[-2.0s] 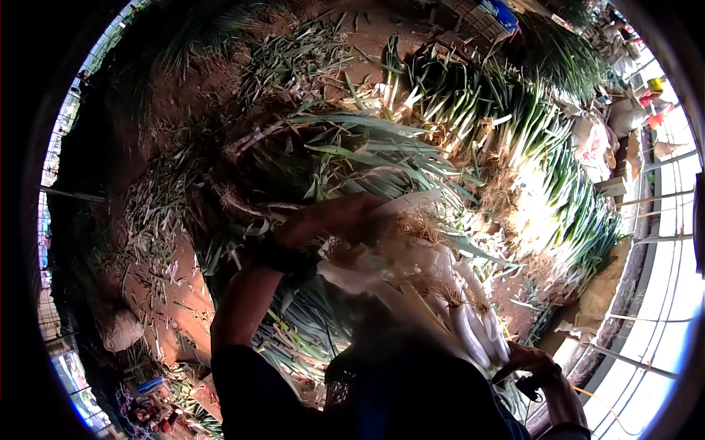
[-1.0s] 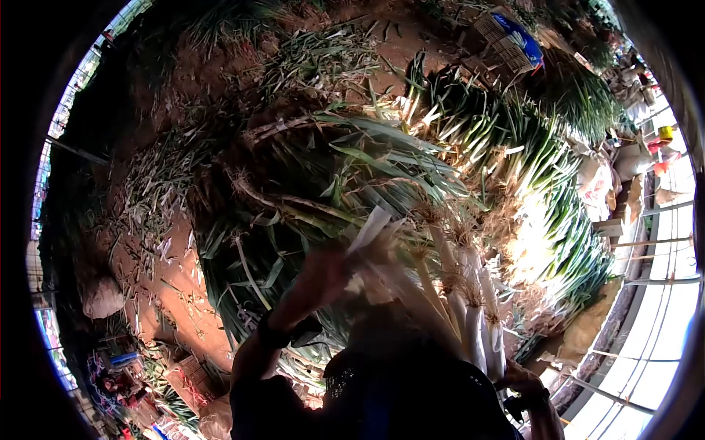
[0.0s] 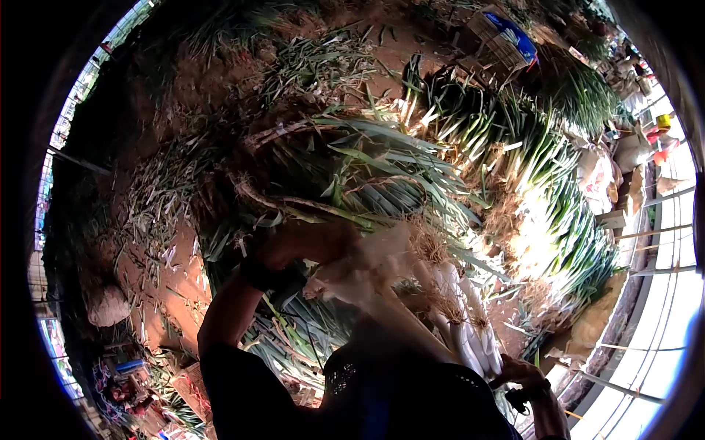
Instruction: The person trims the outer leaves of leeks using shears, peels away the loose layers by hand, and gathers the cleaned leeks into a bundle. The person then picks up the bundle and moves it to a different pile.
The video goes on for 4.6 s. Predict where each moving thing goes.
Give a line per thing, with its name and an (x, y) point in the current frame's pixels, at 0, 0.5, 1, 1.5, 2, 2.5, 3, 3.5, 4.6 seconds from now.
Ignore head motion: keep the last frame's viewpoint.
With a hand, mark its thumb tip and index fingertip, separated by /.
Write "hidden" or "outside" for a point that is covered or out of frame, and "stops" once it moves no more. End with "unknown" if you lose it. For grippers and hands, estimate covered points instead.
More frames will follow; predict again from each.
bundle of peeled leeks: (454, 319) (464, 318) (493, 318) (519, 350) (527, 361) (539, 338) (539, 304) (570, 287) hidden
pale leek skin: (374, 253) (296, 193) (280, 245) hidden hidden hidden hidden hidden hidden
left hand: (355, 263)/(361, 253) (273, 187)/(271, 178) (246, 238)/(250, 224) (535, 313)/(534, 279) (533, 360)/(523, 344) (535, 342)/(524, 329) (548, 311)/(532, 301) (578, 294)/(565, 288) (508, 310)/(500, 317)
right hand: (325, 274)/(310, 266) (339, 248)/(328, 235) (406, 218)/(395, 199) (506, 362)/(495, 354) (522, 347)/(509, 327) (536, 388)/(519, 392) (539, 315)/(524, 317) (571, 290)/(560, 286) (512, 348)/(511, 356)

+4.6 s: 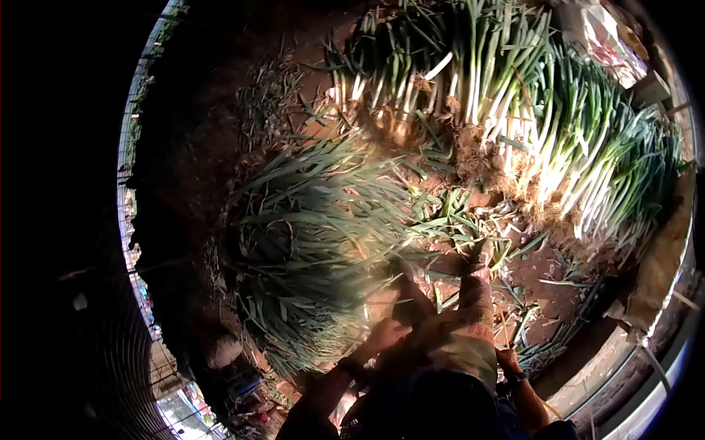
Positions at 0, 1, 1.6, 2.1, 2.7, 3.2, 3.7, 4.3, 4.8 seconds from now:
trimming tool with orange hose: hidden hidden (250, 338) (256, 337) (257, 336) (231, 354) (252, 345) (239, 325) (228, 304)
leek: hidden (276, 254) (276, 254) (276, 254) (276, 254) (276, 254) (276, 254) (238, 257) (221, 272)
thick leek: hidden (228, 286) (230, 273) (235, 254) (233, 240) (240, 232) stops
left hand: (410, 326)/(402, 333) (322, 356)/(322, 352) (275, 335)/(276, 332) (268, 340)/(262, 341) (271, 338)/(267, 338) (245, 370)/(249, 362) (269, 356)/(273, 355) (277, 349)/(273, 338) (246, 314)/(248, 308)
right hand: (492, 346)/(494, 354) (258, 292)/(244, 283) (266, 288)/(249, 268) (253, 266)/(246, 251) (241, 260)/(229, 250) (259, 328)/(260, 321) (233, 302)/(224, 294) (235, 272)/(236, 262) (235, 279)/(233, 267)

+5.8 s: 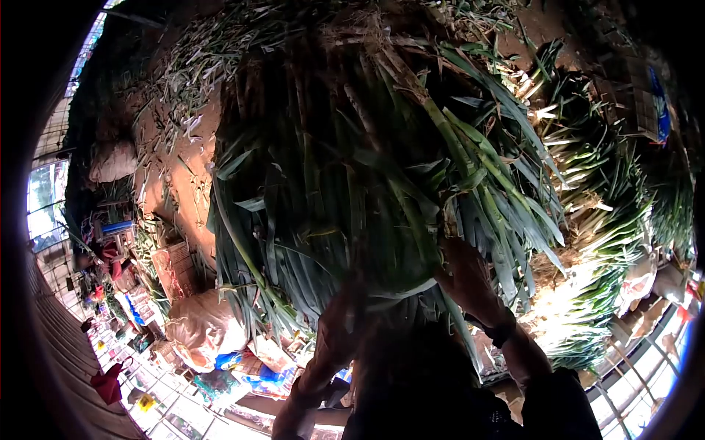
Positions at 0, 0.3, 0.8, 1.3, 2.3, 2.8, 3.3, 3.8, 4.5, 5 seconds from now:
trimming tool with orange hose: (357, 284) (363, 284) (378, 291) (378, 312) (348, 169) (313, 306) (365, 241) (361, 247) (326, 247) (433, 263)
leek: (394, 187) (390, 193) (397, 204) (402, 209) (392, 205) (386, 225) (397, 213) (397, 213) (296, 204) (296, 204)
thick leek: (446, 132) (446, 132) (446, 132) (446, 132) (446, 132) (446, 132) (446, 132) (446, 132) (446, 132) (450, 161)
left hand: (370, 314)/(357, 272) (383, 309)/(372, 272) (391, 313)/(385, 281) (390, 351)/(383, 317) (370, 188)/(366, 179) (330, 337)/(320, 312) (378, 260)/(369, 235) (373, 267)/(367, 246) (344, 276)/(325, 235) (444, 303)/(437, 268)
right hand: (437, 263)/(443, 237) (406, 244)/(412, 207) (433, 282)/(434, 246) (441, 267)/(429, 250) (430, 274)/(434, 261) (401, 168)/(403, 130) (416, 271)/(420, 241) (415, 272)/(416, 247) (407, 216)/(422, 179) (466, 226)/(475, 183)

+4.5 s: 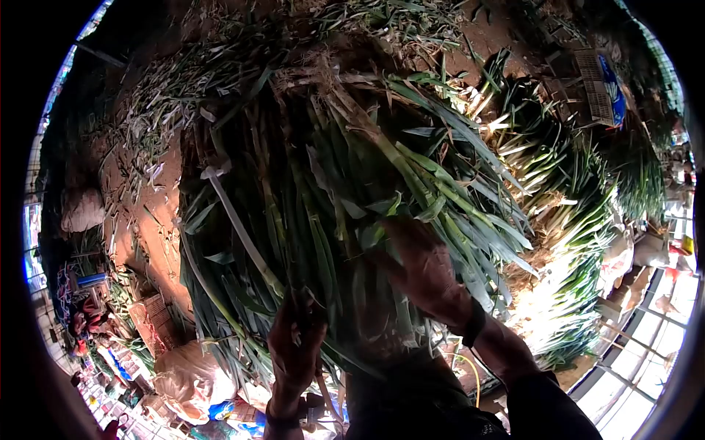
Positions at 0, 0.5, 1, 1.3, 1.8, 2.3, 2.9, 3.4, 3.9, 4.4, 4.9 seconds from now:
trimming tool with orange hose: (300, 297) (403, 298) (396, 268) (381, 227) (388, 188) (268, 328) (272, 364) (408, 331) (425, 335) (380, 269) (393, 324)
thick leek: (399, 163) (406, 195) (401, 224) (405, 226) (406, 238) (291, 247) (270, 284) stops
leek: hidden hidden (429, 176) (429, 176) (429, 176) (429, 176) (429, 176) (427, 209) (388, 241) (379, 232) (377, 237)
left hand: (320, 322)/(297, 285) (421, 333)/(408, 302) (418, 296)/(403, 261) (397, 261)/(387, 250) (403, 200)/(391, 203) (287, 369)/(266, 328) (304, 389)/(268, 357) (431, 364)/(405, 330) (449, 370)/(425, 340) (397, 281)/(376, 259) (411, 350)/(386, 321)
right hand: (371, 258)/(381, 221) (431, 255)/(434, 214) (441, 308)/(440, 270) (450, 313)/(437, 277) (433, 312)/(422, 275) (342, 365)/(334, 308) (380, 234)/(377, 209) (443, 241)/(445, 216) (410, 285)/(416, 253) (406, 283)/(408, 252) (407, 278)/(406, 260)

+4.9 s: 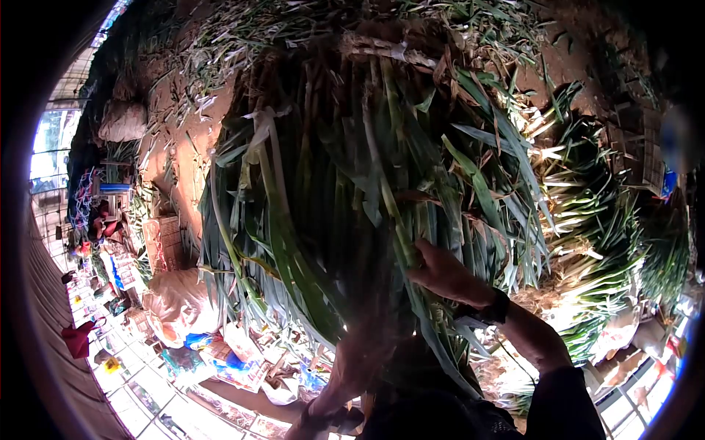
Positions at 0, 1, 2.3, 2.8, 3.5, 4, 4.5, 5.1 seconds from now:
trimming tool with orange hose: (380, 308) (334, 232) (387, 298) (397, 325) (371, 235) (375, 288) (374, 232) (367, 226)
leek: (397, 220) (386, 200) (281, 167) stops
leek: hidden hidden (410, 181) (399, 214) (394, 212) (406, 219) (403, 218) (393, 213)
left hand: (387, 339)/(374, 302) (338, 269)/(335, 235) (394, 345)/(374, 298) (402, 377)/(389, 336) (379, 267)/(370, 243) (382, 318)/(372, 282) (383, 257)/(378, 249) (367, 260)/(359, 232)
right hand: (410, 269)/(416, 251) (388, 255)/(386, 229) (421, 228)/(431, 223) (407, 266)/(421, 228) (418, 277)/(418, 242) (431, 287)/(426, 263) (424, 299)/(422, 275) (412, 297)/(424, 269)

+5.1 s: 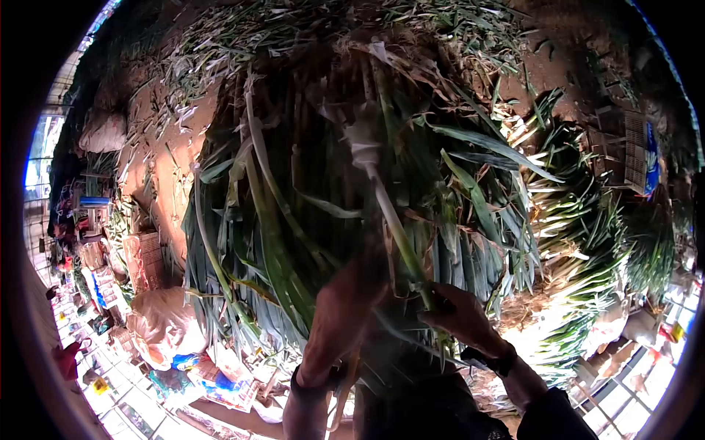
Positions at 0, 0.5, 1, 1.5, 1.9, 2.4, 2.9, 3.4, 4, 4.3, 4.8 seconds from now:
trimming tool with orange hose: (374, 247) (267, 276) (375, 271) (399, 307) (409, 250) (399, 301) (443, 319) (407, 270) (394, 338) (445, 333) (476, 307)
leek: (397, 231) (274, 215) stops
leek with bushy roots: hidden (466, 86) (431, 91) (436, 191) (429, 201) (439, 194) (442, 197) (440, 205) (449, 198) (464, 229) (496, 251)
left hand: (378, 283)/(366, 254) (295, 301)/(263, 264) (396, 321)/(369, 283) (410, 356)/(387, 311) (421, 293)/(409, 257) (407, 339)/(394, 299) (450, 364)/(444, 325) (425, 299)/(411, 262) (407, 373)/(385, 340) (455, 380)/(444, 338) (483, 346)/(474, 305)
right hand: (421, 316)/(429, 287) (367, 206)/(371, 171) (469, 109)/(469, 96) (443, 267)/(440, 245) (431, 310)/(419, 284) (472, 235)/(471, 200) (463, 242)/(457, 235) (467, 241)/(466, 243) (459, 268)/(468, 222) (476, 323)/(490, 261) (491, 346)/(493, 298)

